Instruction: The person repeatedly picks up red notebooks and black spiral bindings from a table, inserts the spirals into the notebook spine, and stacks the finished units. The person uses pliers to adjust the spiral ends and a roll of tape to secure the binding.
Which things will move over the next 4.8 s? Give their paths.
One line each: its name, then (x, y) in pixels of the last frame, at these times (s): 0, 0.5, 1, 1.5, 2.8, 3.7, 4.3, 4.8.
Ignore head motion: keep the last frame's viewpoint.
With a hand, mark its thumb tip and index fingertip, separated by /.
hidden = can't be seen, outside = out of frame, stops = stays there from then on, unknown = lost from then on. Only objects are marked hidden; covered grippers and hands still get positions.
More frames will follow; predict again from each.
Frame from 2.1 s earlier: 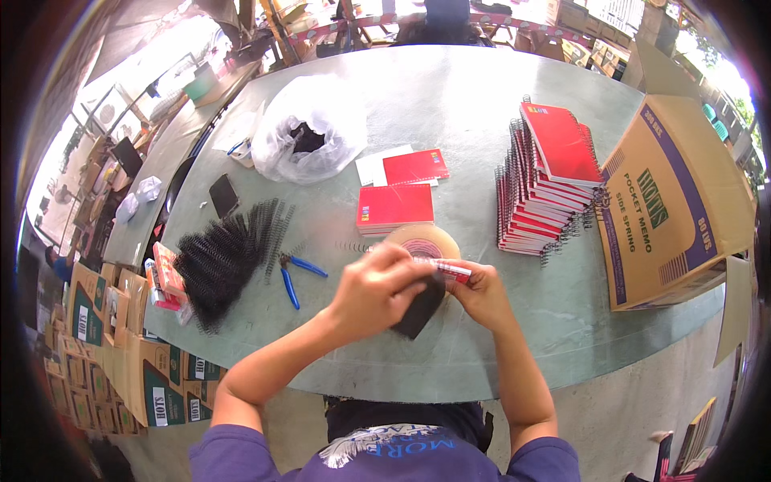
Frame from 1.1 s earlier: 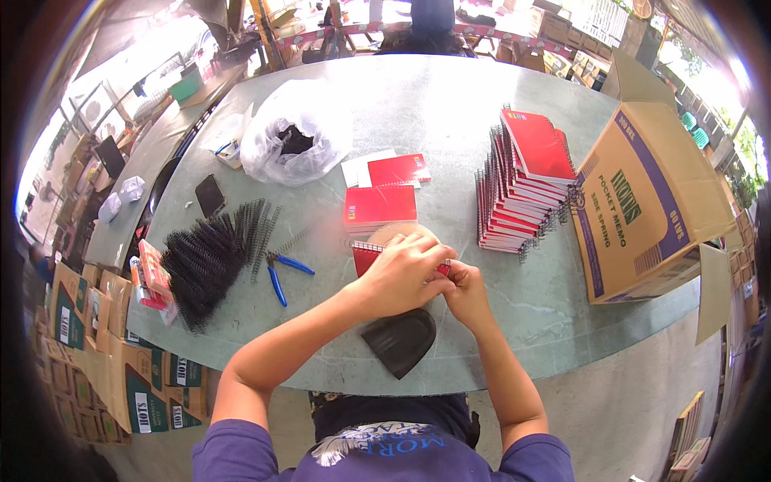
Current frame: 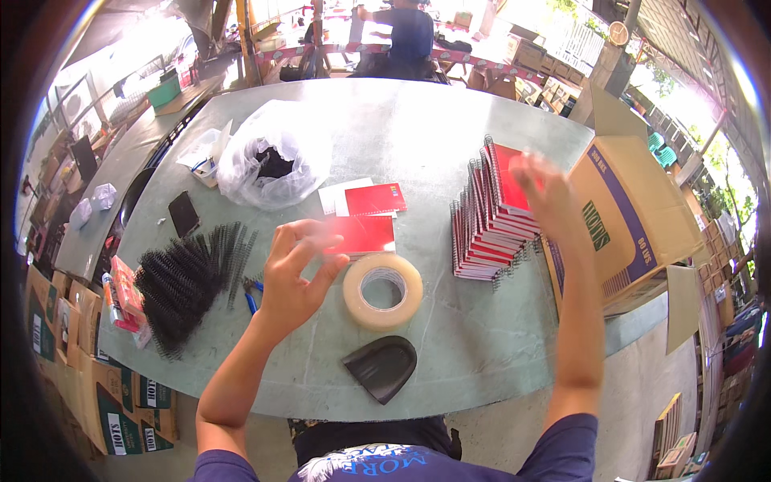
red pocket notebook: (360, 233) (360, 233) (359, 234) (383, 287) (386, 288) (394, 292) (397, 294) (381, 299)
black spiral coil: hidden hidden (308, 249) (353, 271) (328, 269) (321, 267) (333, 277) (346, 287)
black rubber pad: (382, 368) (382, 368) (382, 368) (382, 368) (382, 368) (349, 313) (357, 308) (335, 345)
left hand: (345, 261)/(338, 241) (286, 282)/(283, 275) (305, 261)/(296, 246) (359, 284)/(359, 276) (340, 283)/(333, 272) (334, 296)/(335, 273) (354, 305)/(355, 285) (335, 298)/(335, 287)
right hand: (504, 176)/(515, 158) (450, 138)/(469, 105) (358, 251)/(353, 242) (381, 285)/(383, 262) (358, 281)/(360, 261) (398, 293)/(394, 275) (399, 301)/(395, 285) (398, 295)/(391, 275)

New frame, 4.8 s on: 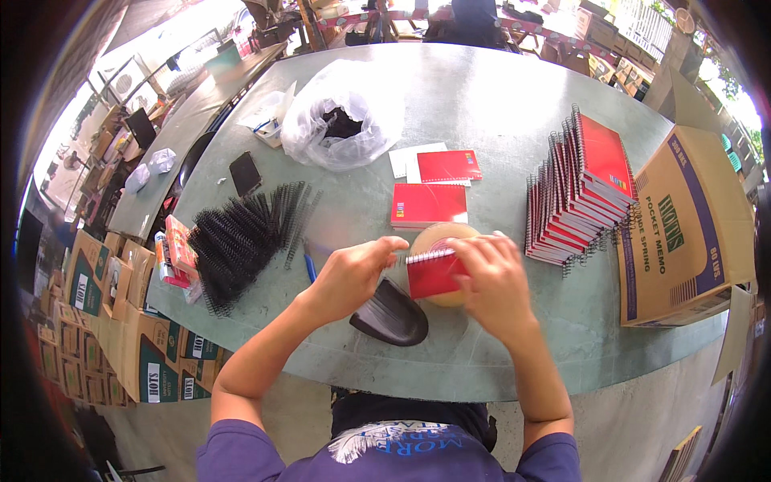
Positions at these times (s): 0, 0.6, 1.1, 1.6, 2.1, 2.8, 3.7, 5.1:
black rubber pad: (392, 316) (392, 316) (392, 316) (392, 316) (392, 316) (399, 344) (414, 311) (409, 342)
left hand: (394, 267)/(395, 256) (398, 265)/(394, 246) (400, 271)/(395, 245) (402, 271)/(400, 250) (410, 267)/(402, 254) (411, 331)/(413, 313) (414, 281)/(424, 266) (449, 270)/(446, 261)
right hand: (461, 270)/(456, 247) (445, 268)/(447, 256) (461, 278)/(471, 254) (463, 283)/(463, 266) (463, 280)/(462, 264) (464, 275)/(465, 259) (460, 281)/(460, 267) (457, 284)/(453, 265)

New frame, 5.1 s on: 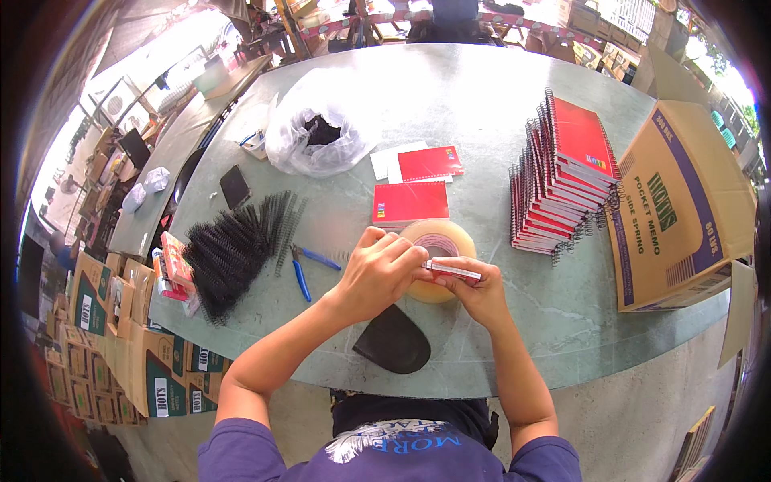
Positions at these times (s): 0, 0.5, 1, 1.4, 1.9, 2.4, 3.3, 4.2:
red pocket notebook: (438, 270) (440, 271) (450, 266) (460, 282) (424, 275) (439, 271) (418, 270) (575, 129)
black spiral coil: (392, 259) (383, 259) (388, 235) (393, 248) (399, 265) (426, 254) (408, 262) (612, 143)
black rubber pad: (393, 341) (393, 341) (410, 279) (428, 276) (429, 345) stops
left hand: (427, 266)/(423, 257) (418, 278)/(420, 265) (395, 273)/(404, 250) (418, 274)/(428, 259) (435, 324)/(439, 306) (439, 279)/(434, 257) (470, 280)/(469, 269) (512, 160)/(518, 140)
right hand: (438, 280)/(433, 261) (440, 278)/(436, 262) (447, 274)/(448, 257) (451, 283)/(442, 266) (445, 274)/(439, 259) (459, 278)/(460, 257) (467, 282)/(468, 271) (638, 227)/(644, 198)

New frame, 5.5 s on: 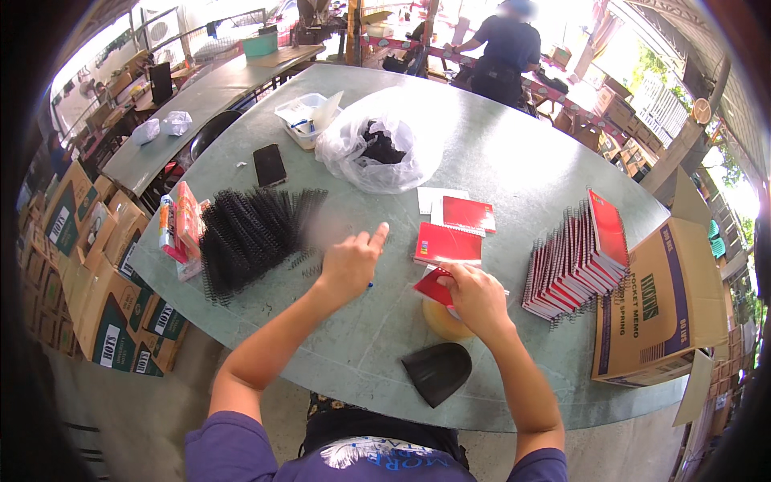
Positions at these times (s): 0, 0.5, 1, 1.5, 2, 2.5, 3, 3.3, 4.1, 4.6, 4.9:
red pocket notebook: (455, 293) (464, 298) (462, 305) (462, 308) (458, 308) (454, 309) (466, 306) (474, 310) (480, 314) (460, 303) (458, 299)
black spiral coil: hidden (394, 284) (409, 287) (411, 291) (379, 285) (402, 276) (410, 273) hidden hidden (436, 290) (444, 284)
black rubber pad: (438, 372) (438, 372) (438, 372) (438, 372) (438, 372) (438, 372) (427, 333) (448, 317) (478, 306) (436, 373) (436, 373)
left hand: (379, 252)/(380, 238) (386, 293)/(394, 267) (409, 305)/(422, 279) (423, 295)/(416, 293) (420, 293)/(414, 282) (432, 338)/(433, 317) (419, 312)/(435, 302) (435, 307)/(452, 301) (471, 289)/(487, 273) (468, 336)/(480, 320) (490, 321)/(494, 310)
right hand: (447, 282)/(447, 268) (446, 294)/(453, 287) (441, 299)/(445, 283) (441, 302)/(442, 292) (432, 298)/(439, 284) (454, 306)/(461, 296) (473, 313)/(475, 299) (473, 313)/(474, 300) (468, 319)/(464, 300) (466, 318)/(465, 303) (472, 318)/(468, 318)

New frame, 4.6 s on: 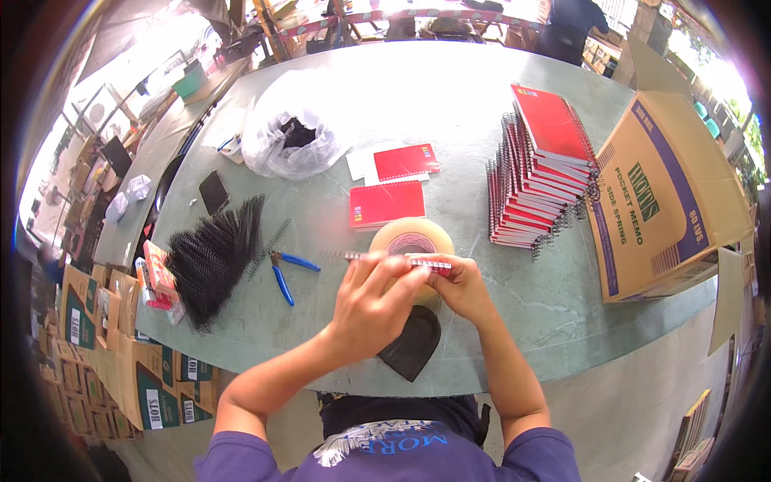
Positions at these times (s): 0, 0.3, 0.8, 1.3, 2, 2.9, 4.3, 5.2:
red pocket notebook: (402, 263) (399, 259) (394, 260) (586, 73) (560, 122) stops
red pocket notebook: (387, 204) (387, 204) (387, 204) (387, 204) (388, 207) (409, 256) (410, 268) (412, 265)
black spiral coil: (376, 257) (381, 248) (382, 248) (559, 71) (531, 112) stops
black spiral coil: hidden hidden hidden hidden hidden hidden (359, 258) (384, 253)
black rubber pad: (410, 343) (410, 343) (410, 343) (410, 343) (410, 343) (410, 343) (410, 343) (355, 268)
left hand: (418, 298)/(424, 276) (439, 274)/(440, 260) (443, 277)/(449, 268) (374, 203)/(359, 170) (295, 290)/(290, 280) (298, 231)/(291, 223) (353, 270)/(349, 254) (336, 283)/(343, 259)
right hand: (417, 277)/(413, 260) (431, 273)/(428, 274) (434, 275)/(432, 271) (570, 141)/(567, 100) (360, 230)/(360, 220) (383, 252)/(383, 240) (372, 257)/(372, 241) (419, 271)/(414, 252)

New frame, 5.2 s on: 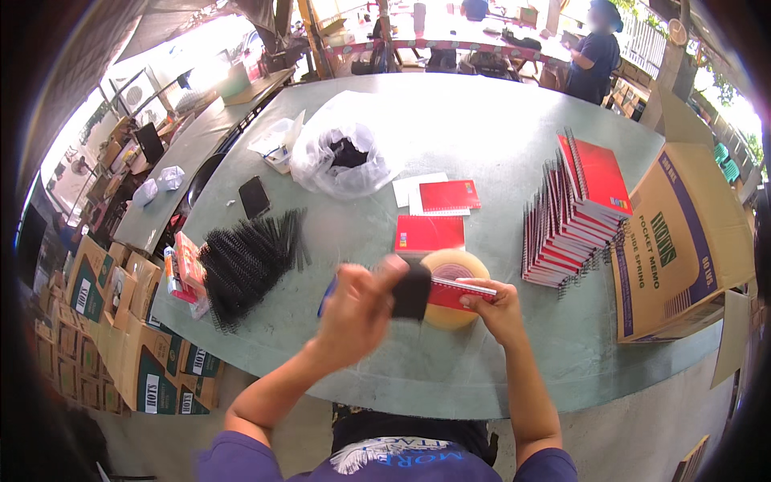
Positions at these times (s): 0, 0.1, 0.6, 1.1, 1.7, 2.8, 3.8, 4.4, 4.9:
red pocket notebook: (451, 293) (445, 297) (454, 296) (466, 297) (443, 313) (457, 306) (455, 299) (433, 297) (497, 265)
black spiral coil: (428, 278) (424, 285) (413, 279) (401, 272) (424, 297) (418, 286) (449, 291) (424, 285) (497, 245)
black rubber pad: (407, 288) (397, 290) (419, 287) (445, 311) (444, 358) (436, 372) stops
left hand: (385, 300)/(398, 278) (382, 282)/(391, 261) (415, 293)/(426, 281) (430, 288)/(442, 275) (446, 346)/(453, 327) (452, 304)/(453, 297) (447, 307)/(449, 292) (479, 320)/(483, 301) (456, 249)/(449, 224)
right hand: (458, 299)/(456, 280) (458, 303)/(455, 285) (457, 306)/(454, 289) (460, 309)/(450, 289) (453, 314)/(445, 294) (465, 310)/(463, 299) (461, 307)/(462, 289) (472, 315)/(466, 310) (520, 290)/(515, 281)

